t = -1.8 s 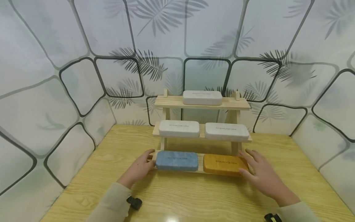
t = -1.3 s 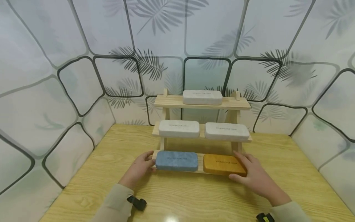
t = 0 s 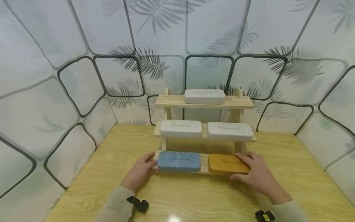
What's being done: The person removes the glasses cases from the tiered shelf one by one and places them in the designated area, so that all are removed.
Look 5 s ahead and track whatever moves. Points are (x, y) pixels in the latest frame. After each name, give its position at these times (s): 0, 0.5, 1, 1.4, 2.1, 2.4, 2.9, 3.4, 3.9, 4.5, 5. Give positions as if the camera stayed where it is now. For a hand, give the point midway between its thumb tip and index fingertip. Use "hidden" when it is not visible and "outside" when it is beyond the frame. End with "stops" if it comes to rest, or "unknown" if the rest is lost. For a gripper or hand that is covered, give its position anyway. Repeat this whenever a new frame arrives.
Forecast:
orange glasses case: (231, 164) (239, 163) (251, 164) (255, 165) (280, 155) (278, 150) (270, 146) (266, 148) stops
right hand: (231, 164) (239, 162) (253, 161) (259, 162) (284, 153) (283, 149) (275, 145) (269, 147) stops

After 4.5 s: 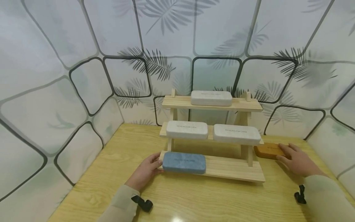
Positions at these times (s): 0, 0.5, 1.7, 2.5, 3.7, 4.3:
right hand: (277, 149) (277, 149) (279, 149) (251, 159) (220, 169) (203, 171)

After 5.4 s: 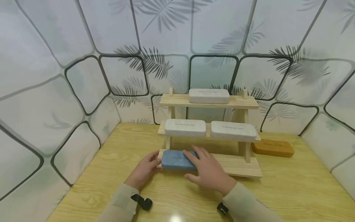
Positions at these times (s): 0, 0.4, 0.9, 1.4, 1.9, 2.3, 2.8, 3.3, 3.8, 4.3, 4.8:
blue glasses case: (183, 160) (183, 160) (183, 160) (183, 160) (183, 160) (183, 160) (189, 159) (196, 158) (205, 158) (216, 159) (228, 158)
right hand: (184, 163) (181, 161) (181, 162) (181, 162) (182, 161) (182, 161) (188, 160) (195, 159) (205, 159) (215, 160) (227, 159)

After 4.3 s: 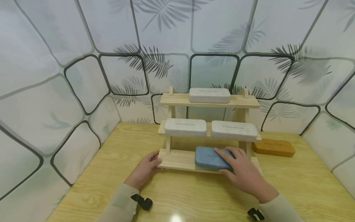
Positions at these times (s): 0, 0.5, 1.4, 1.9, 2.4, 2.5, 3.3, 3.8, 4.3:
blue glasses case: (217, 158) (229, 158) (252, 153) (263, 155) (276, 157) (279, 157) (280, 161) (279, 158) (279, 158)
right hand: (216, 159) (227, 159) (249, 155) (260, 156) (274, 158) (276, 158) stops

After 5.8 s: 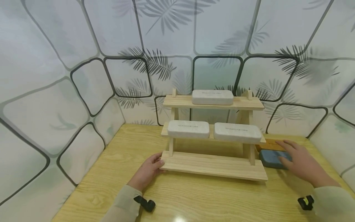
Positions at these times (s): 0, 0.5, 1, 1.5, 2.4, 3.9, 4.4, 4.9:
white glasses case: (237, 132) (237, 132) (237, 132) (237, 132) (237, 132) (238, 131) (240, 133) (248, 137)
right hand: (274, 149) (269, 139) (261, 135) (250, 135) (234, 131) (233, 132) (235, 134) (245, 139)

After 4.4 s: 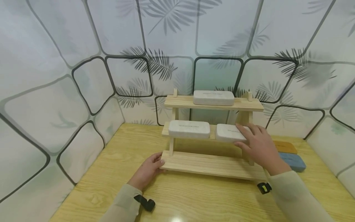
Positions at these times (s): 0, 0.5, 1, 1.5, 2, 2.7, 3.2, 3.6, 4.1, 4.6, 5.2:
orange glasses case: (284, 147) (284, 147) (284, 147) (284, 147) (284, 147) (284, 147) (284, 147) (284, 147) (278, 144) (277, 141) (275, 139)
blue glasses case: (292, 161) (292, 161) (292, 161) (292, 161) (292, 161) (292, 161) (292, 161) (292, 161) (280, 155) (278, 151) (276, 149)
white glasses case: (240, 133) (248, 138) (256, 143) (260, 147) (265, 151) (273, 158) (284, 163) (288, 170) (287, 171) (283, 166) (282, 163)
right hand: (235, 134) (245, 139) (254, 144) (258, 147) (262, 152) (271, 157) (281, 163) (285, 169) (282, 172) (280, 167) (278, 165)

